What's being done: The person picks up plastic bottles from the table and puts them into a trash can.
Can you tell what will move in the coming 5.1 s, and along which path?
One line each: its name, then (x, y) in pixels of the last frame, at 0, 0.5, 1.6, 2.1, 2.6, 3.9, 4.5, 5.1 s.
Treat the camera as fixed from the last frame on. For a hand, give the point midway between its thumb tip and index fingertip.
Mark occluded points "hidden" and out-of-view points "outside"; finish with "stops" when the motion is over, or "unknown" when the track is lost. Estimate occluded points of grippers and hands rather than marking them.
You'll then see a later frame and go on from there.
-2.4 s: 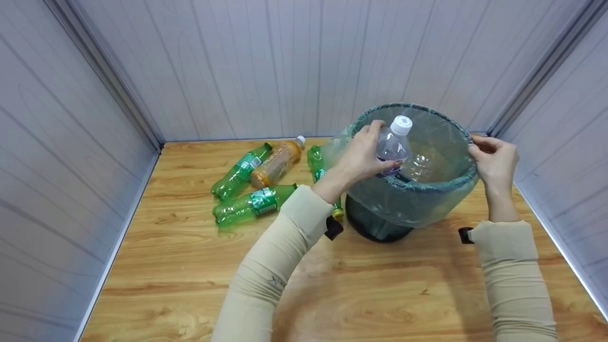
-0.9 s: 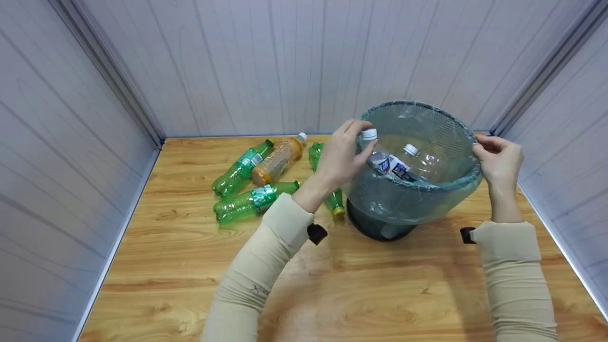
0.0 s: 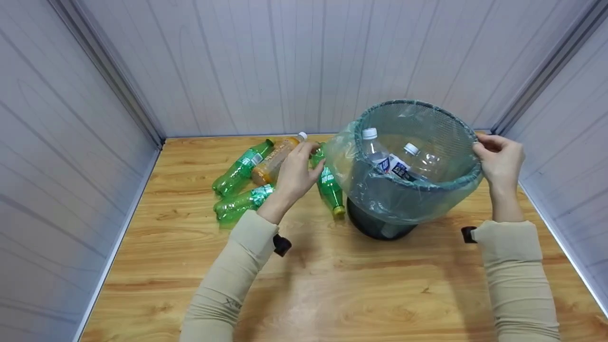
green soda bottle with yellow cap: (255, 200) (255, 200) (257, 200) (258, 200) (258, 200) (267, 176) (269, 165) (281, 151)
left hand: (319, 153) (295, 164) (268, 189) (265, 192) (264, 193) (267, 171) (266, 158) (277, 143)

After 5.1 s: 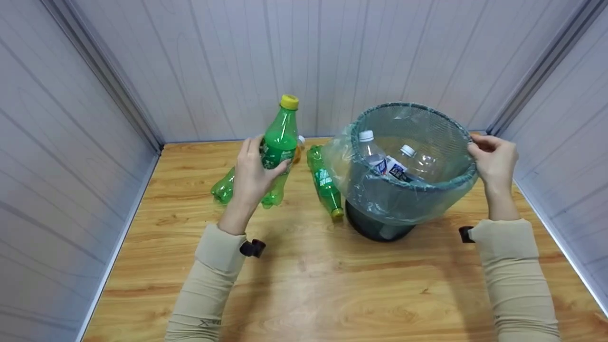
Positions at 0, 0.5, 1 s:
green soda bottle with yellow cap: (278, 154) (292, 136) (316, 108)
left hand: (275, 147) (289, 132) (311, 107)

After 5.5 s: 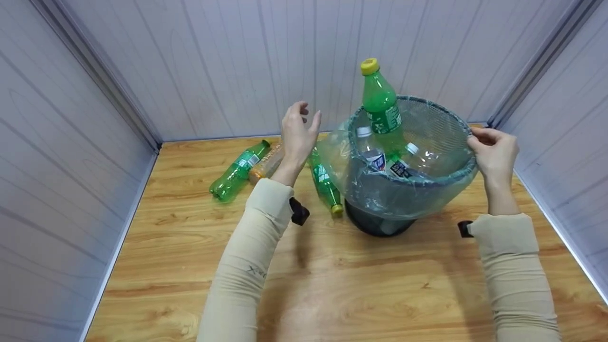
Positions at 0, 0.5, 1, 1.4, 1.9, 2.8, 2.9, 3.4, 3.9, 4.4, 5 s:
green soda bottle with yellow cap: (324, 180) (324, 180) (324, 180) (324, 180) (324, 179) (322, 179) (320, 176) (306, 158) (282, 133) (269, 106) (294, 79)
left hand: (312, 106) (303, 132) (306, 152) (310, 168) (321, 177) (319, 180) (318, 179) (302, 163) (280, 142) (270, 119) (294, 102)

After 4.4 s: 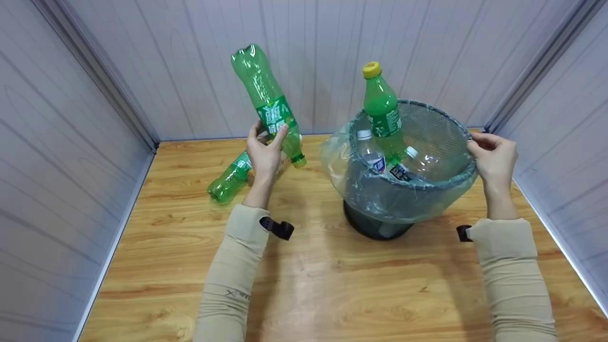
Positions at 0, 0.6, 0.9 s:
green soda bottle with yellow cap: (271, 107) (298, 82) (324, 74)
left hand: (271, 120) (296, 104) (321, 102)

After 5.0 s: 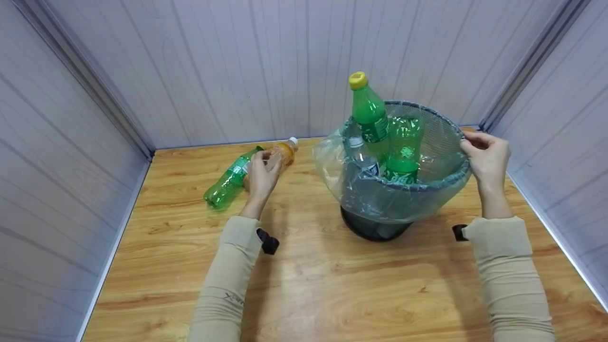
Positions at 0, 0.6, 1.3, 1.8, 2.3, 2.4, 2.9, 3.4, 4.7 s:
orange-labelled bottle with white cap: (274, 162) (274, 162) (269, 167) (272, 166) (276, 171) (276, 174) (275, 185) (273, 193) (272, 192)
left hand: (273, 154) (257, 171) (256, 177) (256, 178) (258, 183) (257, 186) (252, 198) (247, 205) (266, 189)

